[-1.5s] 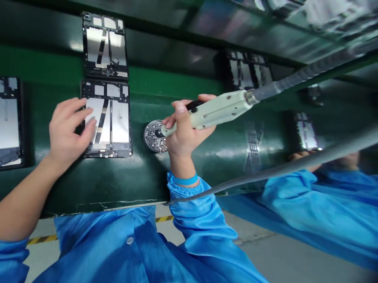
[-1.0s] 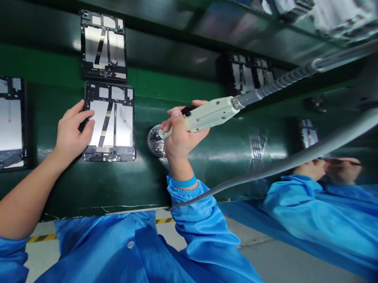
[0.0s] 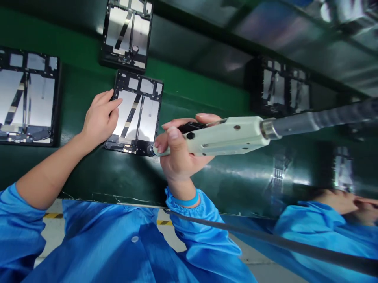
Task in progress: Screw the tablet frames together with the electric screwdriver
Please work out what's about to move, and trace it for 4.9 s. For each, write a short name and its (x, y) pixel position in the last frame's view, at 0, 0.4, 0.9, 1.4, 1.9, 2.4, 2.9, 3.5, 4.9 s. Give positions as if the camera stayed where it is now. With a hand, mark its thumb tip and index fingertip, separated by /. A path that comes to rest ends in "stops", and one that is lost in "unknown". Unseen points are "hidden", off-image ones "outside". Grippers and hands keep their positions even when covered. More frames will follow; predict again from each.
pale green electric screwdriver: (221, 136) (204, 147) (243, 132) (291, 138) (294, 139) (292, 140) (305, 141) (305, 142) (301, 140)
black and silver tablet frame: (136, 113) (137, 114) (133, 115) (137, 109) (137, 109) (138, 109) (138, 108) (138, 109) (140, 107)
left hand: (114, 111)/(123, 103) (115, 112)/(124, 105) (128, 148)/(141, 142) (126, 149)/(140, 147) (122, 151)/(142, 147) (126, 151)/(138, 148) (128, 152)/(139, 147) (128, 153)/(139, 148) (129, 152)/(140, 150)
right hand: (171, 131)/(192, 124) (154, 140)/(179, 131) (191, 126)/(212, 117) (248, 120)/(264, 117) (248, 119)/(268, 117) (247, 123)/(268, 114) (258, 125)/(274, 119) (255, 126)/(278, 121) (256, 123)/(272, 114)

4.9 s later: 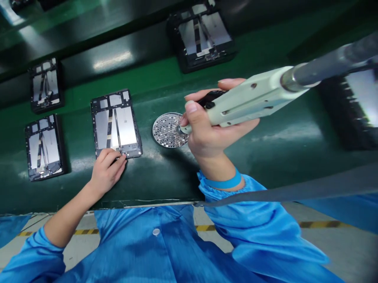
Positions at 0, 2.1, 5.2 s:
pale green electric screwdriver: (248, 99) (196, 104) (233, 89)
black and silver tablet frame: (116, 124) (16, 87) (22, 99)
left hand: (124, 162)/(129, 158) outside unknown
right hand: (189, 104)/(213, 84) (174, 109)/(187, 95) (189, 98)/(214, 87)

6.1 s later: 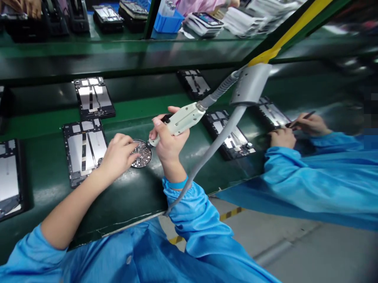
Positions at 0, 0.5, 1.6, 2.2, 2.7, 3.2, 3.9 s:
pale green electric screwdriver: (183, 119) (188, 117) (172, 128) (154, 134) (168, 132) (147, 142) (137, 149)
left hand: (137, 153)/(139, 148) (132, 157)/(129, 150) (139, 182)/(136, 166) (77, 153)/(72, 146) (107, 171)/(104, 169) (113, 179)/(116, 177) (113, 178)/(116, 177)
right hand: (155, 120)/(167, 111) (164, 118)/(174, 108) (147, 129)/(156, 123) (133, 136)/(141, 130) (139, 135)/(152, 126) (121, 147)/(133, 135) (112, 155)/(122, 143)

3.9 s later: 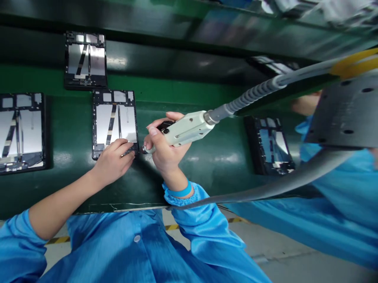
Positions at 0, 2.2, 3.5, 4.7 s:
pale green electric screwdriver: (186, 129) (207, 110) (149, 137) (207, 116)
black and silver tablet frame: (115, 123) (113, 121) (114, 125) (125, 126)
left hand: (132, 156)/(135, 156) (102, 121)/(100, 103) (121, 157)/(124, 152) (122, 161)/(128, 154)
right hand: (151, 130)/(166, 118) (177, 100)/(186, 95) (120, 142)/(129, 127) (166, 124)/(170, 111)

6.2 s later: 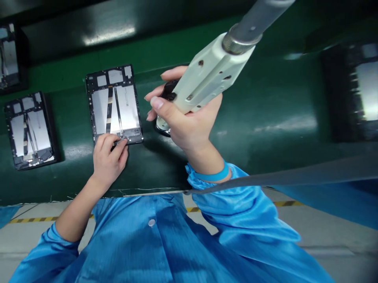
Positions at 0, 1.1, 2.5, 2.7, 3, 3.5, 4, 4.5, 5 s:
pale green electric screwdriver: (204, 77) (261, 53) (223, 66) (210, 72) (208, 74) (213, 74) (225, 83) (209, 91) (202, 100)
black and silver tablet frame: (115, 106) (10, 25) (10, 25) (10, 25) (10, 25) (10, 25) (10, 25) (10, 25) hidden
black and silver tablet frame: (8, 58) (8, 58) hidden hidden (115, 100) (113, 104) stops
left hand: (124, 147)/(129, 142) (170, 146)/(164, 137) unknown
right hand: (151, 101)/(163, 81) (193, 95)/(193, 81) (170, 85)/(176, 84) (166, 96)/(170, 88) (165, 94)/(171, 93) (166, 95)/(174, 91) (160, 103)/(168, 102) (153, 116)/(162, 107) (146, 123)/(157, 116)

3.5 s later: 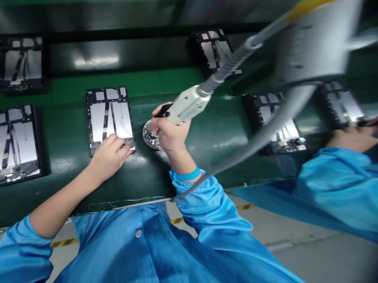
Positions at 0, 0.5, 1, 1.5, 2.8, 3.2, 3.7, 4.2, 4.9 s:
pale green electric screwdriver: (185, 106) (193, 114) (184, 118) (179, 123) (191, 107) (201, 115) (162, 122) (159, 118) (195, 110)
black and silver tablet frame: (110, 121) (108, 124) (105, 125) (105, 124) (106, 122) (103, 127) (101, 128) (102, 126) (118, 117)
left hand: (130, 151)/(127, 151) (134, 154)/(133, 152) (135, 153)/(136, 151) (136, 154)/(138, 152) (106, 126)/(109, 124) (107, 125)/(110, 127) (107, 125)/(113, 128) (117, 143)/(119, 139) (113, 157)/(121, 150)
right hand: (152, 118)/(158, 115) (149, 124)/(154, 123) (143, 133)/(150, 126) (137, 138)/(145, 133) (155, 119)/(161, 118) (153, 123)/(156, 121) (125, 135)/(132, 135) (128, 133)/(132, 127) (157, 117)/(166, 110)

